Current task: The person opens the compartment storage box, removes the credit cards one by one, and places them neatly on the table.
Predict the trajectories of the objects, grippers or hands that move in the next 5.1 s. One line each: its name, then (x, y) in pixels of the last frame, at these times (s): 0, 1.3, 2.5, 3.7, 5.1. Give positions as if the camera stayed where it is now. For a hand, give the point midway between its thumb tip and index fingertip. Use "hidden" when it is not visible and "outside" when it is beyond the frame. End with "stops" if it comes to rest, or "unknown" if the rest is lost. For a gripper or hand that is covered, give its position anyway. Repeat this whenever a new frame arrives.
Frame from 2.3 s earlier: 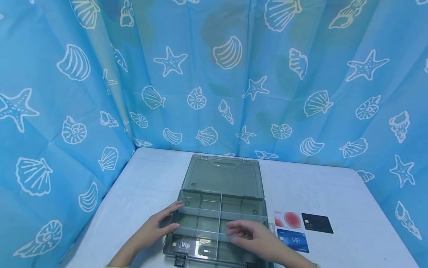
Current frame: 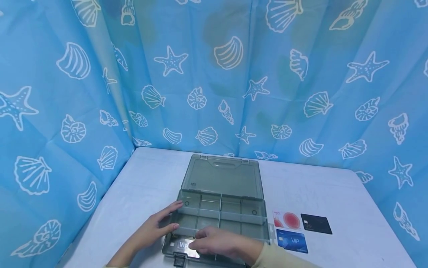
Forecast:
black Vip card with white lettering: (184, 247) (178, 241) (179, 242) (200, 243) (242, 235)
right hand: (196, 239) (189, 224) (187, 233) (210, 230) (252, 220)

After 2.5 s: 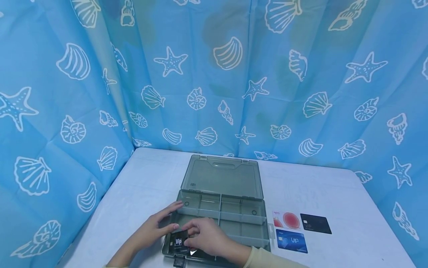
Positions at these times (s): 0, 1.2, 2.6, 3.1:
black Vip card with white lettering: (179, 242) (200, 243) (242, 235) (261, 233)
right hand: (187, 233) (209, 230) (252, 220) (269, 219)

